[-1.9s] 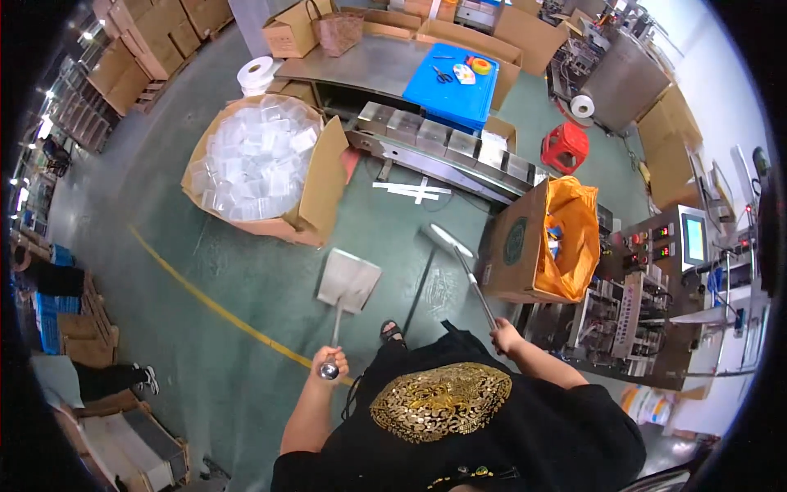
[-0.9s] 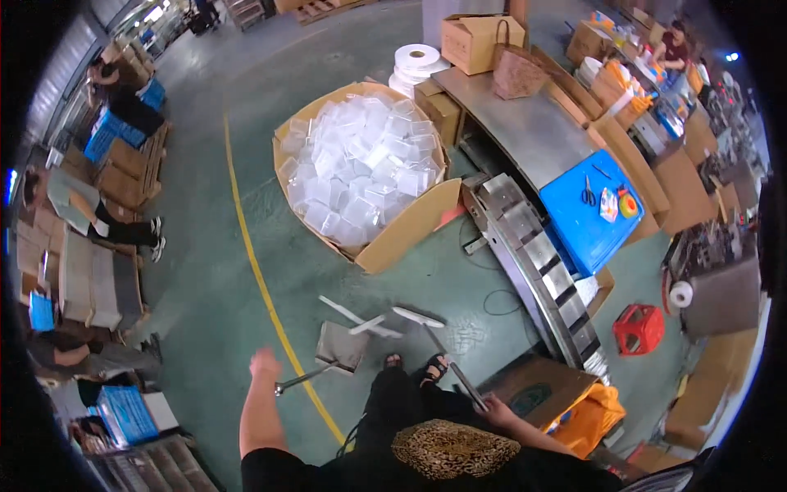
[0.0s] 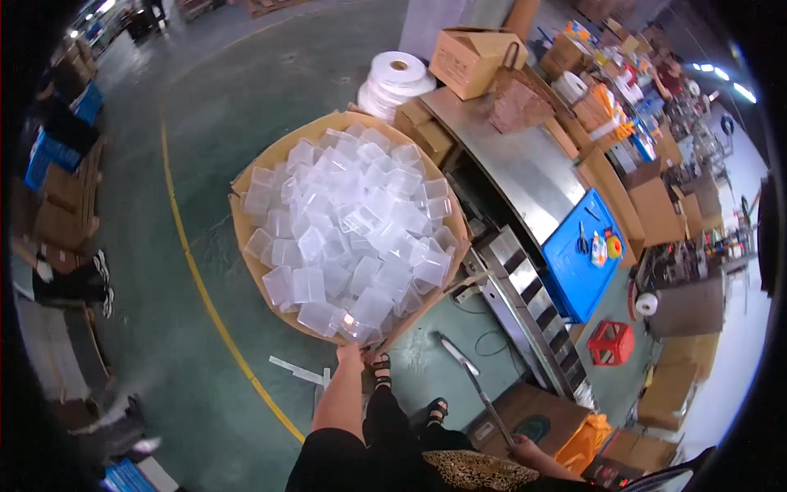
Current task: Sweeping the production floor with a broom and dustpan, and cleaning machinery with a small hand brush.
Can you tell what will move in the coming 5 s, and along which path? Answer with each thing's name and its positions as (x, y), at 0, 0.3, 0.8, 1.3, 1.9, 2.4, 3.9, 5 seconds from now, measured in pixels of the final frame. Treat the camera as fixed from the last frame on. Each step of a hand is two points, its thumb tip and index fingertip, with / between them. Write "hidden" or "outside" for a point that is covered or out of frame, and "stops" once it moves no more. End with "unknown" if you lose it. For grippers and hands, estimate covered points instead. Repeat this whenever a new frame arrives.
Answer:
broom with white head and metal handle: (480, 391) (477, 373) (485, 354) (495, 322) (462, 251) (402, 128) (422, 198) (444, 206)
large cardboard box of clear plastic containers: (350, 231) (332, 231) (289, 172) (289, 172) (289, 172) (289, 172) (289, 172) (304, 150)
left hand: (357, 340)/(352, 339) (310, 336)/(309, 334) (310, 388)/(302, 378) (325, 412)/(318, 402) (318, 384)/(309, 370) (271, 329)/(277, 320) (326, 253)/(322, 261) (367, 161)/(375, 164)
right hand: (506, 449)/(510, 439) (502, 441)/(507, 432) (500, 413)/(503, 403) (510, 378)/(508, 368) (482, 305)/(482, 295) (423, 165)/(421, 168) (456, 240)/(457, 241) (470, 257)/(476, 254)

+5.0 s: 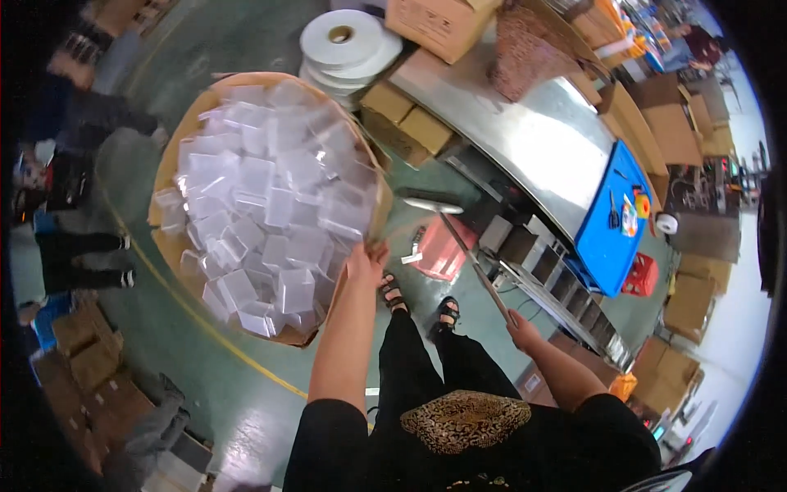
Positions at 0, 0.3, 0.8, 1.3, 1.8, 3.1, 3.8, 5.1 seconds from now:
broom with white head and metal handle: (467, 252) (450, 293) (488, 243) (477, 275) (463, 244) (444, 286) (426, 281) (468, 311)
large cardboard box of clear plastic containers: (271, 207) (276, 195) (299, 211) stops
left hand: (360, 241)/(371, 238) (373, 212)/(387, 213) (386, 353)/(374, 346) (446, 331)/(441, 331) (444, 291)/(439, 293) (419, 311)/(411, 311) (377, 338)/(369, 340) (442, 421)/(438, 416)
right hand: (509, 324)/(513, 310) (491, 363)/(492, 352) (485, 315)/(490, 304) (462, 357)/(472, 344) (481, 387)/(483, 371) unknown

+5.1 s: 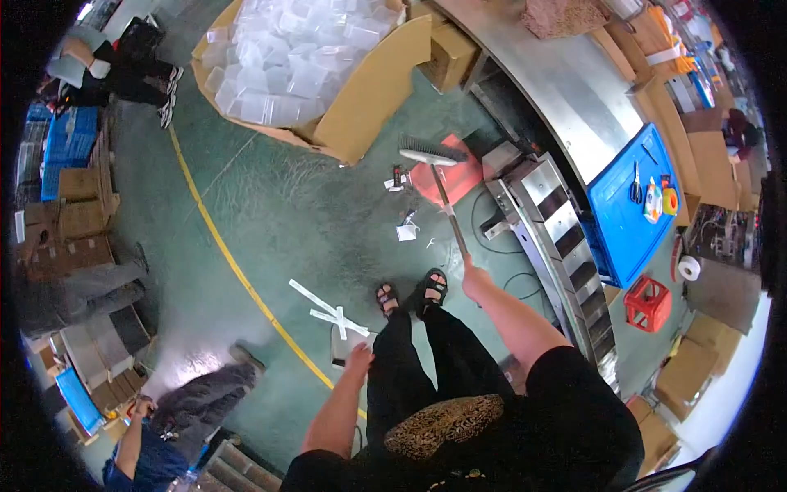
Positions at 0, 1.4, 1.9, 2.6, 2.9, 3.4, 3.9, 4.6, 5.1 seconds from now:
broom with white head and metal handle: (446, 207) (434, 278) (434, 293) (370, 349) (324, 299) (339, 391) (346, 342) (421, 423) (483, 448)
long-handled metal dustpan: (347, 344) (347, 362) (329, 310) (323, 317) (317, 352) (324, 371) (339, 374) (354, 391) (378, 406)
long white paper strips: (332, 312) (332, 312) (332, 312) (269, 319) (284, 326) (285, 388) (319, 389) (354, 422) (383, 450)
left hand: (376, 356)/(374, 349) (320, 434)/(311, 429) (315, 381)/(310, 378) (312, 407)/(308, 408) (321, 429)/(317, 429) (320, 421)/(316, 420) (337, 435)/(332, 432) (350, 441)/(351, 437) (349, 466)/(348, 464)
right hand: (471, 280)/(471, 256) (502, 359)/(494, 336) (462, 365)/(464, 341) (446, 416)/(437, 388) (391, 342)/(381, 319) (399, 417)/(389, 401) (406, 383)/(403, 365) (458, 459)/(455, 442) (453, 472)/(462, 464)

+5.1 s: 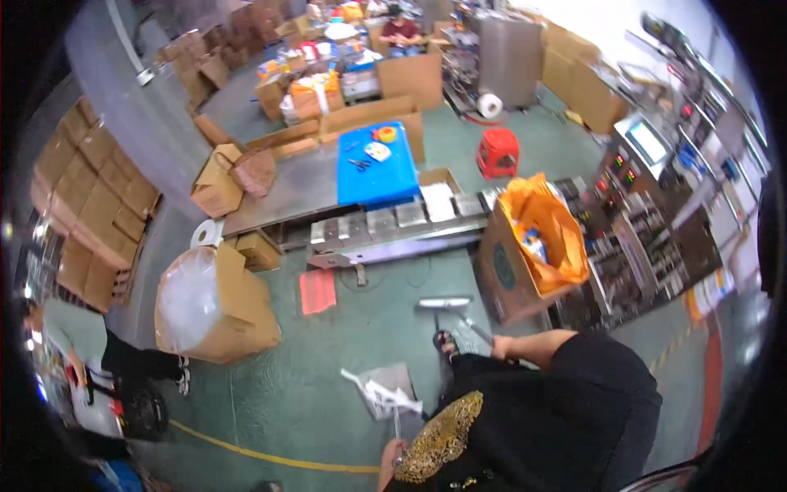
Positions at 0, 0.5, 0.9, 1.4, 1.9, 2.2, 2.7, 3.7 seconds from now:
broom with white head and metal handle: (465, 320) (510, 338) (517, 347) (518, 350) (501, 350) (497, 346) (485, 338) (527, 366)
long-handled metal dustpan: (390, 396) (455, 261) (543, 187) (550, 219) (552, 184) (486, 218) (335, 364) (369, 397)
long white paper strips: (384, 394) (467, 248) (581, 174) (568, 235) (553, 238) hidden hidden hidden
left hand: (410, 445)/(411, 446) (412, 409)/(411, 397) (463, 325)/(460, 300) (457, 297)/(467, 270) (413, 310)/(421, 277) (380, 382)/(385, 357) (351, 405)/(352, 411) (375, 343)/(365, 339)
right hand: (493, 358)/(493, 348) (529, 366)/(528, 360) (549, 374)/(542, 363) (522, 391)/(525, 385) (515, 388)/(522, 379) (524, 376)/(529, 362) (518, 354)/(522, 340) (575, 416)/(578, 421)

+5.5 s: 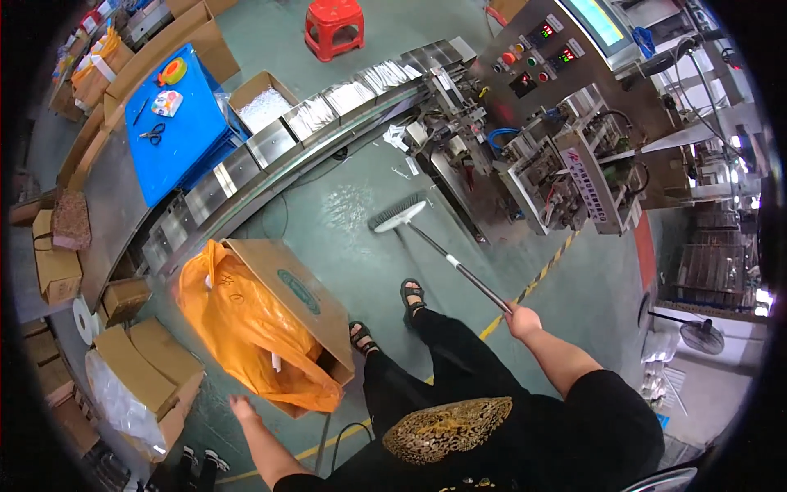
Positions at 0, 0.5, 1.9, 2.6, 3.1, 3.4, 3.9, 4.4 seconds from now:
broom with white head and metal handle: (448, 256) (428, 180) (427, 221) (350, 202) (404, 224) (409, 193) (417, 253) (419, 242)
gray power cable: (338, 162) (338, 162) (352, 158) (358, 140) (363, 132) (370, 124) (370, 121) (373, 128)
black plastic ring: hidden hidden (338, 151) (376, 156) (406, 161) (419, 173) stops
small white paper scraps: (396, 138) (396, 138) (396, 138) (396, 138) (396, 138) (396, 138) (407, 167) (415, 192)
left hand: (243, 393)/(237, 389) (343, 452)/(343, 454) (331, 176)/(328, 175) (330, 172)/(329, 169) (335, 162)/(333, 160) (339, 156)/(337, 155) (335, 152)/(332, 150) (331, 160)/(328, 159)
right hand: (510, 318)/(511, 304) (473, 233)/(474, 224) (506, 270)/(515, 272) (403, 231)/(411, 239) (446, 288)/(449, 299) (443, 260)/(445, 272) (465, 316)/(471, 330) (440, 282)/(445, 294)

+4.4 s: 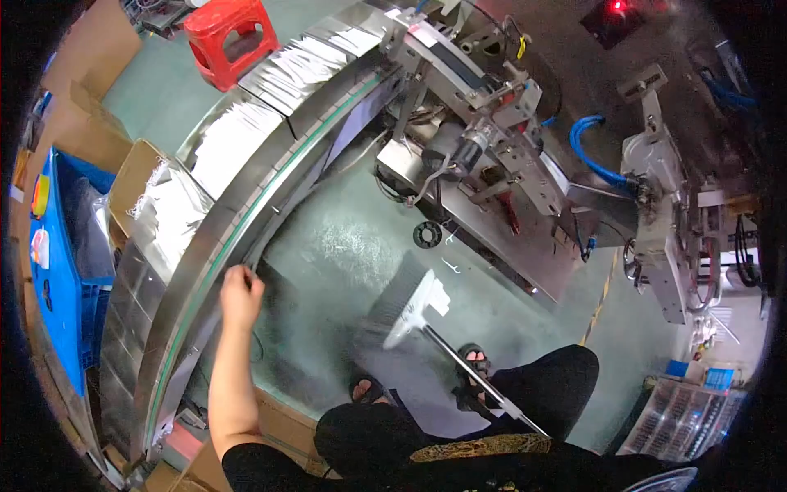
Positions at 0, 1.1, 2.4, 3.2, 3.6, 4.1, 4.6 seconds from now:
broom with white head and metal handle: (459, 358) (440, 350) (434, 275) (468, 343) (506, 325) (448, 299) (438, 357)
gray power cable: (307, 191) hidden (371, 146) (368, 157) (369, 157) (364, 161) (353, 162)
left hand: (255, 278)/(249, 277) (338, 264)/(334, 252) (354, 170)/(352, 161) (344, 178)/(342, 169) (340, 180)/(337, 171) (336, 183)/(336, 174) (329, 189)/(330, 178)
right hand: (512, 422)/(521, 433) (511, 402)/(517, 397) (493, 354)/(494, 359) (525, 416)/(524, 428) (527, 381)/(519, 398) (497, 374)/(497, 385) (499, 436)/(504, 440)

